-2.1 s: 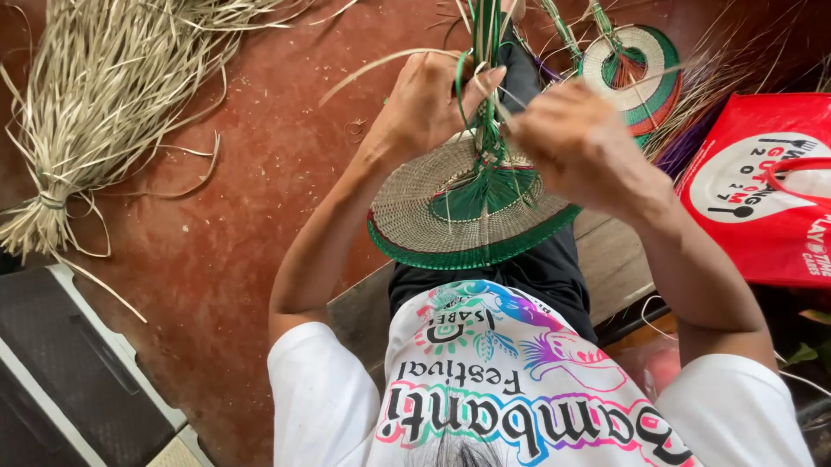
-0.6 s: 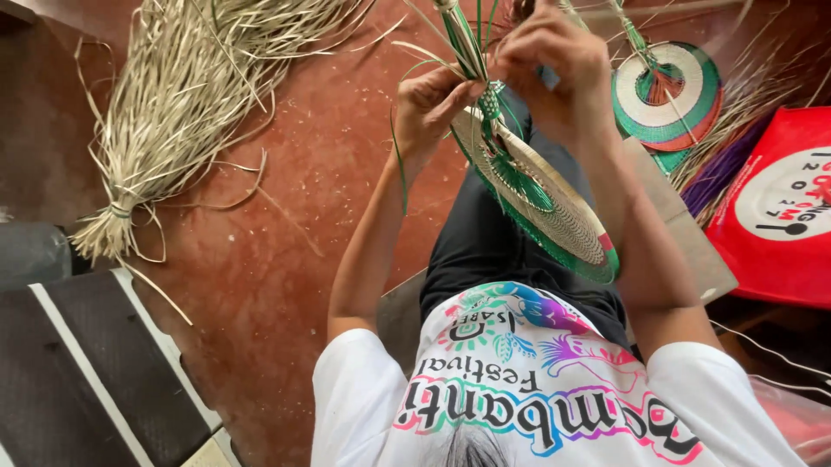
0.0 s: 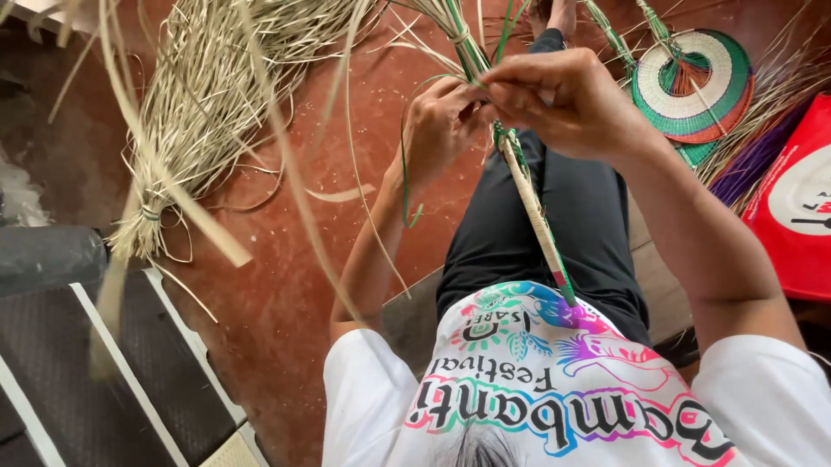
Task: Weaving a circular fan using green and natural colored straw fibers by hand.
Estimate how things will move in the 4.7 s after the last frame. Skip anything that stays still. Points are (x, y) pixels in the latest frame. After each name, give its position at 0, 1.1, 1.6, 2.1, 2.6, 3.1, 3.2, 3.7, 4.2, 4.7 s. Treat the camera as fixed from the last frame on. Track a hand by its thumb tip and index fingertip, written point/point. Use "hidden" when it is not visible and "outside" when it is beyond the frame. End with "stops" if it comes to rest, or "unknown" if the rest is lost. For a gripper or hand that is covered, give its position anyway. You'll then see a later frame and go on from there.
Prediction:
green and natural woven straw fan: (522, 182) (519, 194) (508, 190) (528, 182) (527, 192) (569, 184) (575, 176) (548, 186) (521, 176) (522, 203)
left hand: (498, 111)/(489, 93) (491, 128)/(490, 116) (479, 88)/(450, 117) (502, 113)/(486, 125) (517, 100)/(493, 117) (555, 110)/(522, 124) (550, 107)/(555, 104) (511, 87)/(502, 86) (466, 108)/(465, 102) (480, 124)/(483, 111)
right hand: (494, 101)/(480, 90) (509, 88)/(482, 79) (496, 173)/(504, 172) (555, 57)/(528, 37) (528, 178)/(525, 177) (606, 70)/(573, 83) unknown

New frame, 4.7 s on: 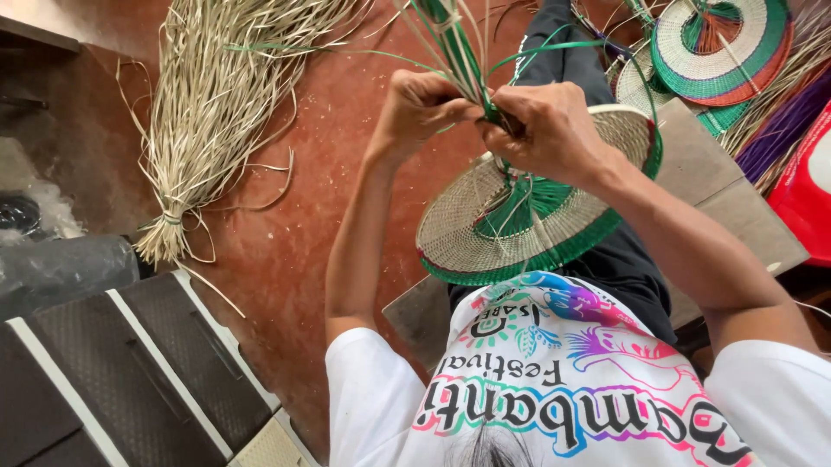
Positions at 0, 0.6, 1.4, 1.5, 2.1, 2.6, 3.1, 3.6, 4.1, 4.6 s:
green and natural woven straw fan: (526, 192) (549, 183) (549, 185) (550, 183) (551, 183) (554, 185) (561, 186) (556, 186) (574, 163) (547, 163)
left hand: (476, 111)/(478, 97) (515, 89)/(508, 97) (529, 102)/(513, 105) (533, 107)/(521, 102) (531, 90)/(522, 98) (543, 102)/(514, 108) (545, 90)/(547, 88) (553, 90)/(519, 103) (554, 76)/(563, 62) (488, 72)/(492, 49)
right hand: (490, 124)/(502, 123) (550, 85)/(550, 96) (552, 109)/(569, 97) (557, 101)/(557, 105) (548, 89)/(547, 85) (569, 97)/(564, 103) (555, 97)/(563, 44) (559, 122)/(560, 102) (708, 15)/(625, 40) (502, 102)/(495, 101)

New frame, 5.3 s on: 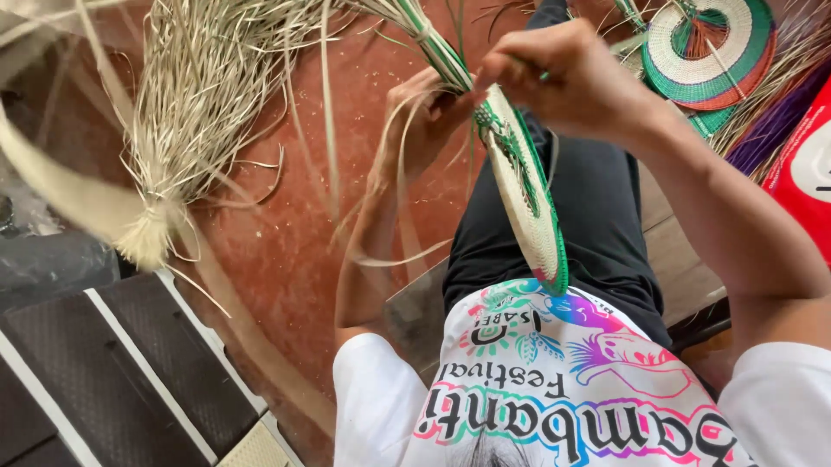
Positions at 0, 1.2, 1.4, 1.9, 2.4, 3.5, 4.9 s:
green and natural woven straw fan: (519, 175) (551, 197) (553, 198) (551, 186) (563, 188) (589, 186) (539, 174)
left hand: (482, 96)/(468, 95) (519, 121)/(528, 106) (512, 115)/(516, 113) (529, 100)/(517, 95) (535, 97)/(532, 89) (574, 97)/(582, 86) (486, 94)/(490, 89)
right hand: (481, 75)/(491, 91) (527, 89)/(536, 39) (524, 118)/(536, 126) (550, 117)/(562, 118) (549, 86)/(544, 68) unknown

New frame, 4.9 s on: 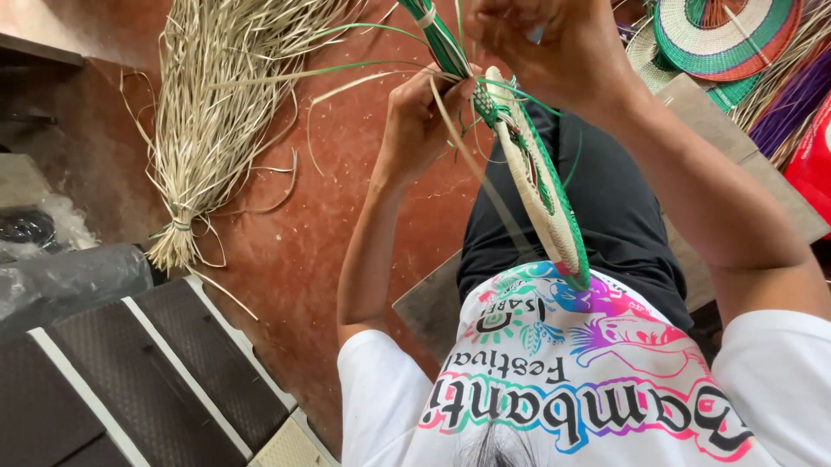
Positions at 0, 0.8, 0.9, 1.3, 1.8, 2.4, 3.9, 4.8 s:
green and natural woven straw fan: (530, 166) (521, 172) (515, 148) (525, 167) (524, 167) (541, 172) (575, 176) (523, 165)
left hand: (471, 88)/(475, 83) (451, 81)/(449, 83) (441, 76)/(447, 74) (474, 89)/(484, 71) (478, 81)/(472, 65) (483, 93)/(486, 91) (502, 66)/(503, 38) (452, 93)/(459, 81)
right hand: (474, 25)/(476, 32) (464, 60)/(447, 64) (491, 27)/(450, 35) (484, 44)/(485, 37) (488, 129)/(492, 106) (494, 62)/(491, 32) (504, 148)/(502, 144) (440, 55)/(449, 51)

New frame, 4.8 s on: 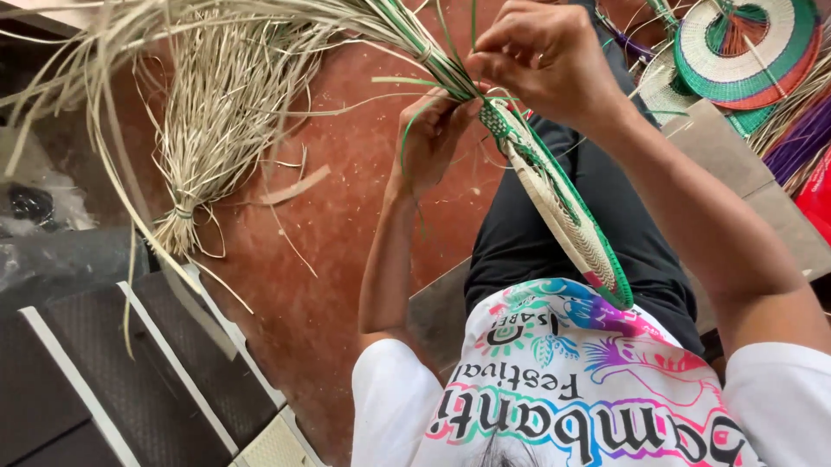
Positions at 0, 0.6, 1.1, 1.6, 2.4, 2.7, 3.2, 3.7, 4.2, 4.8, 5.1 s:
green and natural woven straw fan: (545, 184) (538, 189) (537, 177) (555, 201) (553, 195) (562, 192) (546, 189) (570, 188) (570, 174) (560, 194) (526, 190)
left hand: (478, 107)/(485, 96) (482, 100)/(471, 99) (477, 101)/(476, 105) (522, 129)/(526, 109) (533, 94)/(519, 97) (546, 111)/(514, 110) (525, 75)/(498, 100) (555, 92)/(537, 95) (518, 67)/(519, 57) (468, 118)/(455, 128) (446, 117)/(439, 134)
right hand: (470, 70)/(480, 65) (505, 120)/(514, 102) (515, 85)/(492, 81) (533, 152)/(547, 148) (531, 172)/(540, 128) (562, 103)/(551, 97) (553, 140)/(547, 147) (605, 39)/(579, 39) (523, 160)/(521, 157) (463, 98)/(462, 121) (436, 80)/(433, 68)

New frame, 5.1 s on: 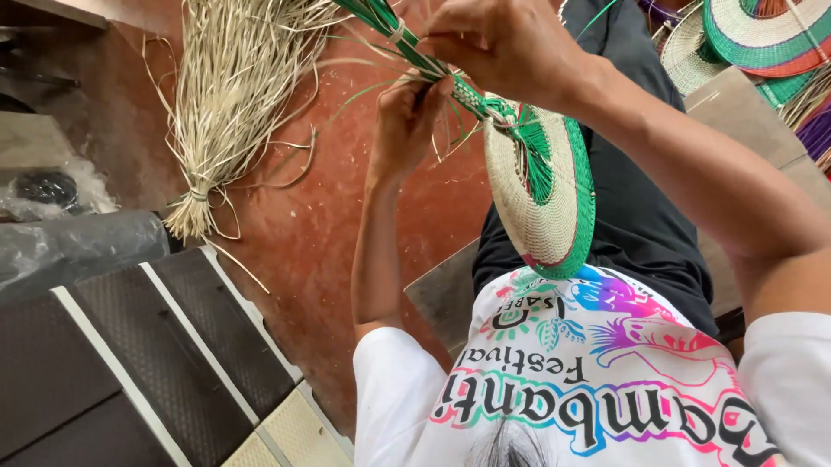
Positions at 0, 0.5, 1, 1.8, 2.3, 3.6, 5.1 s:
green and natural woven straw fan: (532, 162) (521, 162) (519, 163) (544, 152) (571, 161) (558, 183) (609, 167)
left hand: (447, 85)/(440, 105) (433, 90)/(430, 109) (449, 85)/(439, 94) (481, 80)/(484, 75) (504, 81)/(510, 75) (516, 78)/(528, 74) (558, 52)/(564, 45)
right hand: (435, 43)/(431, 29) (457, 83)/(459, 73) (469, 67)/(483, 68) (491, 87)/(487, 80) (520, 65)/(521, 58) (551, 10)/(559, 2) (568, 28)/outside

